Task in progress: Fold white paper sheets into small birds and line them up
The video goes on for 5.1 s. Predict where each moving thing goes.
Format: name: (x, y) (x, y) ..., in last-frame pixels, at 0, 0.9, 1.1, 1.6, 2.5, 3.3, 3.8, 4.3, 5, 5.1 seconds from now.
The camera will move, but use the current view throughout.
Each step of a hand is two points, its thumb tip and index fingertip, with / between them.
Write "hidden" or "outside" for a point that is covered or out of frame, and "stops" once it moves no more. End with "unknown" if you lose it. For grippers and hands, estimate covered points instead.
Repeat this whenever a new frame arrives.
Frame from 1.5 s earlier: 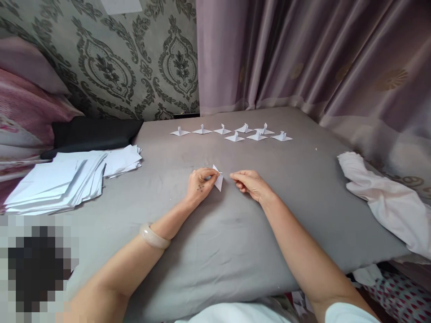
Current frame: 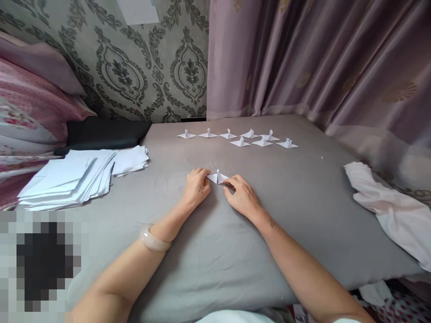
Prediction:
white folded paper bird: (218, 178) (221, 187) stops
left hand: (203, 180)/(212, 175) (222, 185)/(221, 185) (222, 185)/(222, 186) stops

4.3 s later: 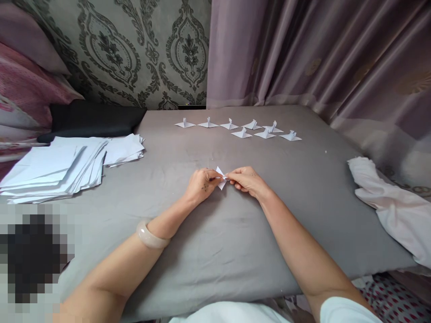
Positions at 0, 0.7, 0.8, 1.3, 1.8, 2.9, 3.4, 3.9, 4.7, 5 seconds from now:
white folded paper bird: (222, 179) (222, 178) (222, 178) (222, 178) (207, 165) (211, 166) (210, 150) (222, 134) stops
left hand: (221, 179)/(224, 181) (222, 178)/(225, 180) (221, 178)/(225, 181) (223, 177)/(225, 180) (209, 166)/(206, 162) (208, 168)/(207, 169) (206, 152)/(206, 155) (220, 135)/(217, 137) (221, 135)/(217, 137) (220, 140)/(215, 138)
right hand: (226, 177)/(229, 180) (226, 176)/(229, 180) (226, 176)/(229, 180) (225, 175)/(229, 179) (229, 165)/(226, 169) (211, 154)/(212, 161) (235, 162)/(232, 163) stops

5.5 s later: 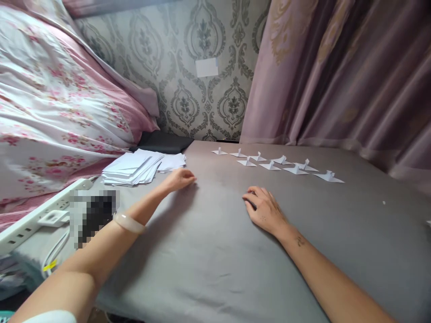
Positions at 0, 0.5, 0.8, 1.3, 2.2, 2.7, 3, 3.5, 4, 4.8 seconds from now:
small white square paper sheet: (172, 161) (172, 161) (177, 158) (176, 157) (229, 175) (241, 193) (242, 198) (249, 203) (252, 199) (248, 199)
left hand: (195, 178)/(193, 179) (186, 165)/(175, 157) (187, 163)/(174, 163) (177, 161)/(172, 163) (230, 174)/(232, 176) (236, 190)/(234, 186) (234, 193)/(234, 179) (228, 206)/(242, 204) (239, 209)/(245, 206) (239, 201)/(231, 207)
right hand: (249, 201)/(243, 198) (247, 202)/(239, 195) (247, 202)/(239, 196) (247, 202)/(239, 197) (253, 186)/(249, 188) (255, 193)/(254, 183) (258, 201)/(249, 199) (263, 213)/(256, 209) (263, 206)/(262, 207) (260, 204)/(268, 215)

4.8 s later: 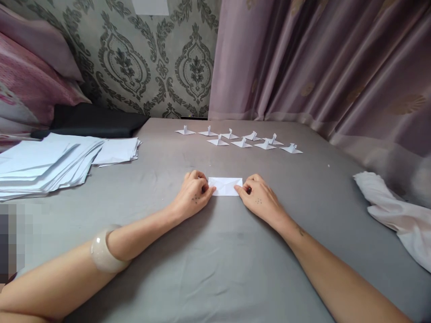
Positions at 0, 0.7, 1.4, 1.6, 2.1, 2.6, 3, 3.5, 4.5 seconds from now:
small white square paper sheet: (226, 187) (226, 188) (224, 188) (227, 188) (231, 188) (222, 177) (228, 191) (228, 188) (225, 189)
left hand: (214, 188)/(206, 196) (212, 195)/(215, 199) (206, 205)/(202, 212) (206, 199)/(206, 203) (230, 198)/(228, 187) (220, 180)/(217, 180) (213, 201)/(223, 193) (222, 191)/(217, 198) (220, 200)/(221, 199)
right hand: (237, 187)/(246, 196) (238, 190)/(230, 189) (250, 199)/(233, 198) (254, 197)/(239, 201) (253, 187)/(244, 185) (244, 191)/(238, 176) (233, 199)/(228, 201) (234, 190)/(237, 199) (235, 193)/(223, 188)

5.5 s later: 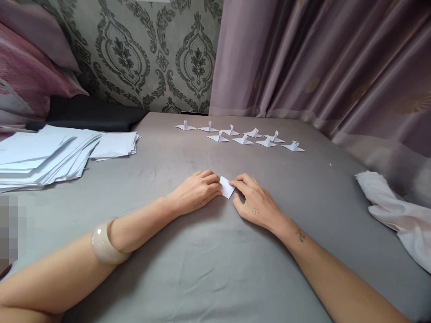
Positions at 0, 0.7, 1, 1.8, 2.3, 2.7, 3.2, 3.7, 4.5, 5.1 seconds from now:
left hand: (222, 193)/(222, 191) (219, 188)/(219, 191) (217, 187)/(215, 192) (217, 186)/(213, 193) (217, 187)/(211, 192) (212, 188)/(211, 188) (211, 199)/(215, 201) (205, 201)/(210, 204) (217, 192)/(220, 188) (217, 192)/(227, 188)
right hand: (239, 194)/(229, 186) (232, 192)/(228, 194) (232, 188)/(231, 194) (229, 186)/(234, 195) (229, 187)/(234, 195) (231, 189)/(232, 189) (230, 198)/(220, 194) (243, 199)/(232, 202) (242, 193)/(230, 190) (230, 192)/(230, 183)

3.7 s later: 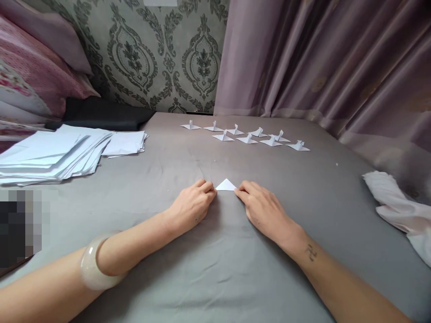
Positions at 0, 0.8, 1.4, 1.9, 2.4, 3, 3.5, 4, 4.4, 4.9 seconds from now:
left hand: (209, 197)/(214, 201) (222, 189)/(224, 186) (221, 188)/(231, 185) (222, 183)/(225, 174) (224, 183)/(227, 174) (224, 183)/(226, 174) (228, 184)/(230, 176) (231, 192)/(236, 172) (226, 176)/(226, 176) (221, 177)/(217, 173)
right hand: (247, 196)/(236, 199) (246, 191)/(235, 187) (234, 189)/(234, 180) (229, 188)/(232, 174) (235, 183)/(238, 172) (238, 180)/(233, 183) (233, 187)/(233, 188) (235, 183)/(235, 186) (243, 175)/(247, 170) (240, 181)/(242, 172)

